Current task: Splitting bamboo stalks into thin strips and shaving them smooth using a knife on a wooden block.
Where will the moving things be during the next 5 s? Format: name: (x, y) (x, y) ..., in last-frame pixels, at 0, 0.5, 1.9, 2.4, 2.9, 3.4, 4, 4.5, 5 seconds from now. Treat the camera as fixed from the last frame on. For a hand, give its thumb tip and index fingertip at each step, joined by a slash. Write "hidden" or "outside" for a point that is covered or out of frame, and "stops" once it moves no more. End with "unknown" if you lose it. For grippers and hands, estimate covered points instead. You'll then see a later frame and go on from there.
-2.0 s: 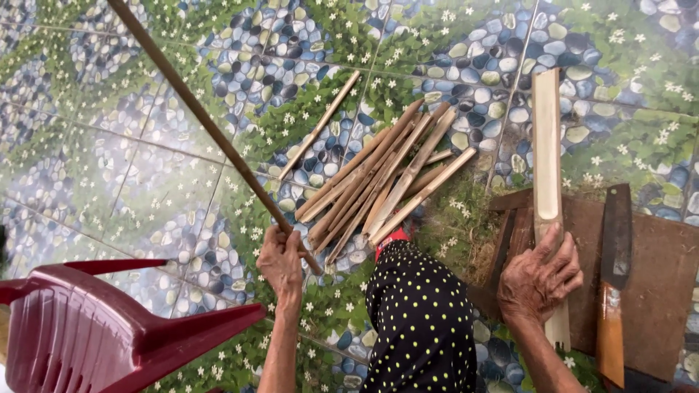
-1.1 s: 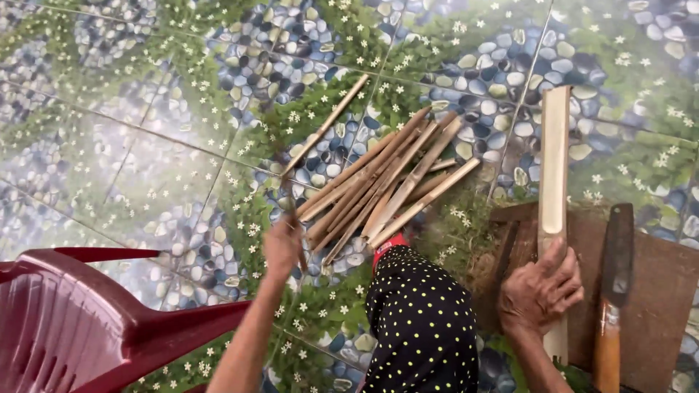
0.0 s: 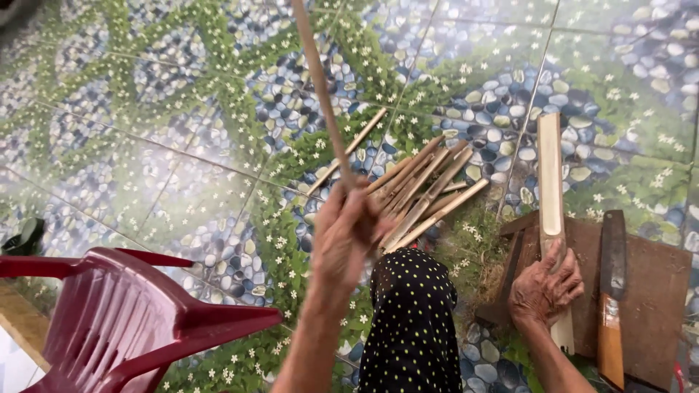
thin bamboo strip: (324, 100) (312, 128) (225, 185) (360, 158) (362, 228) stops
wide split bamboo piece: (553, 229) (545, 248) (495, 220) (538, 251) (556, 236) (569, 211) (561, 192) (551, 170) (545, 203)
knife with orange wooden handle: (611, 297) (611, 297) (611, 297) (611, 297) (611, 297) (611, 297) (592, 294) (631, 299) (615, 301)
left hand: (357, 193)/(366, 183) (447, 162)/(435, 150) (349, 156)/(345, 144) (405, 152)/(380, 154) (572, 233)/(546, 191) (585, 233)/(564, 214) (562, 202)/(553, 189) (566, 215)/(560, 186) (576, 218)/(556, 199)
right hand: (538, 262)/(558, 238) (538, 259)/(554, 244) (508, 290)/(510, 265) (527, 285)/(528, 268) (543, 294)/(568, 257) (548, 300)/(583, 258) (576, 309)/(607, 278) (619, 300)/(618, 291) (616, 280)/(611, 277)

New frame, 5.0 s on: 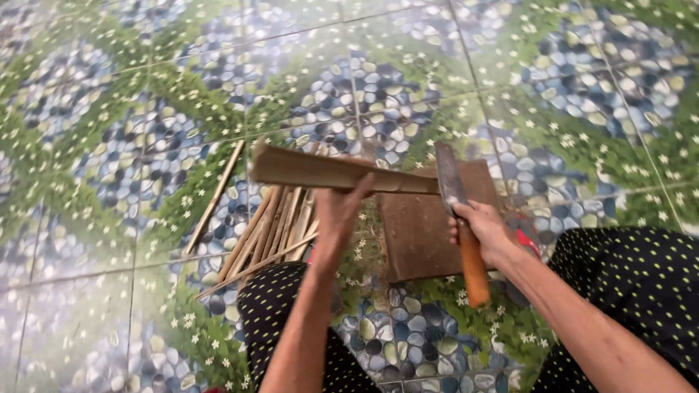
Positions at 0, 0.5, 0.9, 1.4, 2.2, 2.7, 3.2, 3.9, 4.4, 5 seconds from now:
wide split bamboo piece: (360, 177) (349, 199) (354, 202) (355, 200) (360, 201) (364, 193) (424, 253) (402, 199) (359, 187) (355, 187)
knife with orange wooden handle: (461, 222) (449, 230) (429, 238) (432, 228) (411, 241) (423, 225) (477, 199) (448, 201) (449, 198) (457, 229)
left hand: (382, 179)/(369, 170) (364, 198)/(356, 192) (373, 200)/(365, 194) (377, 199)/(368, 192) (378, 200)/(372, 195) (374, 190)/(364, 184) (351, 188)/(341, 186) (412, 221)/(406, 202) (377, 197)/(367, 189) (348, 183)/(339, 176)
right hand: (456, 206)/(458, 205) (436, 205)/(437, 215) (417, 208)/(424, 222) (422, 203)/(424, 215) (398, 211)/(401, 230) (408, 202)/(411, 215) (455, 210)/(461, 201) (425, 216)/(436, 216) (428, 183)/(434, 180) (450, 207)/(452, 209)

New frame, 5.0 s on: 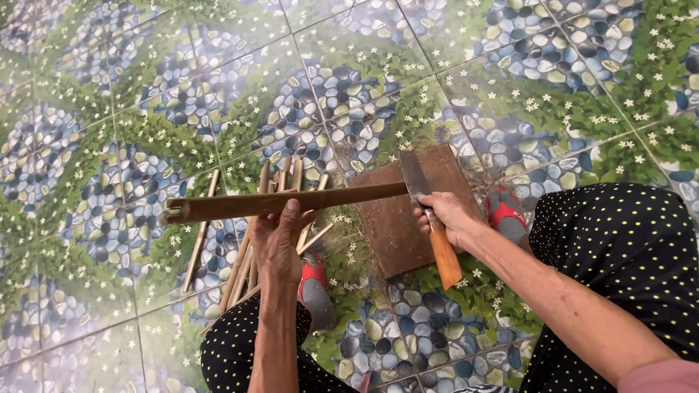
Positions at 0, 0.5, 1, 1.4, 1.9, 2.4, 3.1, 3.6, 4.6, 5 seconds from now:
wide split bamboo piece: (306, 201) (309, 197) (310, 197) (305, 199) (305, 201) (302, 198) (302, 203) (305, 200) (334, 194) (332, 199)
knife with orange wooden handle: (429, 218) (401, 225) (383, 231) (419, 226) (429, 227) (393, 239) (420, 242) (414, 245) (408, 230) (409, 229)
left hand: (296, 199)/(289, 192) (306, 198)/(293, 190) (305, 192)/(299, 188) (293, 201)/(283, 192) (289, 196)/(284, 187) (288, 195)/(284, 186) (302, 199)/(289, 192) (301, 199)/(292, 187) (319, 195)/(308, 185) (317, 202)/(304, 191)
right hand: (419, 197)/(422, 199) (386, 198)/(386, 206) (363, 207)/(364, 218) (404, 201)/(406, 208) (414, 202)/(417, 211) (378, 215)/(384, 224) (403, 215)/(404, 219) (399, 224)/(401, 225) (394, 213)/(395, 213) (397, 206)/(397, 206)

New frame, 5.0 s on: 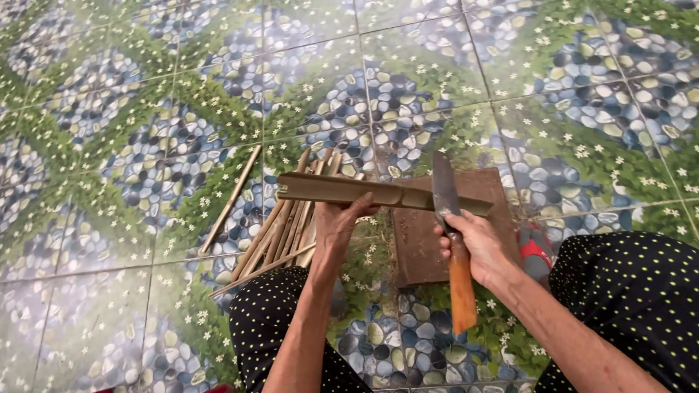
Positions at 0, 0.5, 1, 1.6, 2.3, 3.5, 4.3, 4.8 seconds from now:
wide split bamboo piece: (384, 195) (389, 195) (388, 198) (367, 189) (368, 188) (372, 182) stops
knife with orange wooden handle: (453, 240) (435, 246) (435, 251) (461, 240) (451, 257) (458, 253) (448, 301) (449, 299)
left hand: (372, 195)/(357, 183) (378, 194)/(366, 187) (378, 194)/(360, 183) (356, 189)/(343, 180) (360, 183)/(351, 172) (380, 189)/(368, 168) (382, 183)/(367, 167) (379, 181)/(364, 165)
right hand: (446, 215)/(445, 216) (425, 216)/(426, 222) (427, 214)/(423, 221) (456, 212)/(454, 219) (442, 227)/(440, 228) (450, 237)/(444, 236) (437, 297)/(435, 284) (442, 305)/(438, 269)

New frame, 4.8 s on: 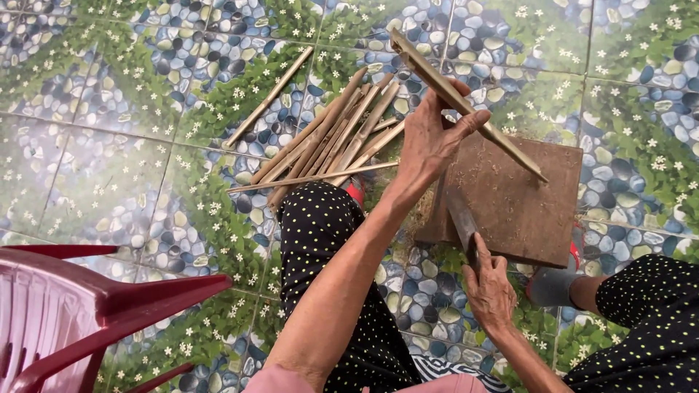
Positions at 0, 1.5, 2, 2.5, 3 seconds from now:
wide split bamboo piece: (470, 112) (478, 116) (476, 109) (480, 103) (485, 100)
knife with orange wooden handle: (477, 267) (394, 206) (366, 175) (369, 173) (564, 269)
left hand: (487, 117)/(469, 94) (501, 116)/(483, 99) (495, 114)/(483, 98) (501, 105)/(491, 95) (486, 92)/(487, 77)
right hand: (467, 271)/(477, 236) (390, 218)/(395, 195) (365, 179)/(362, 182) (370, 182)/(367, 170) (582, 317)/(579, 283)

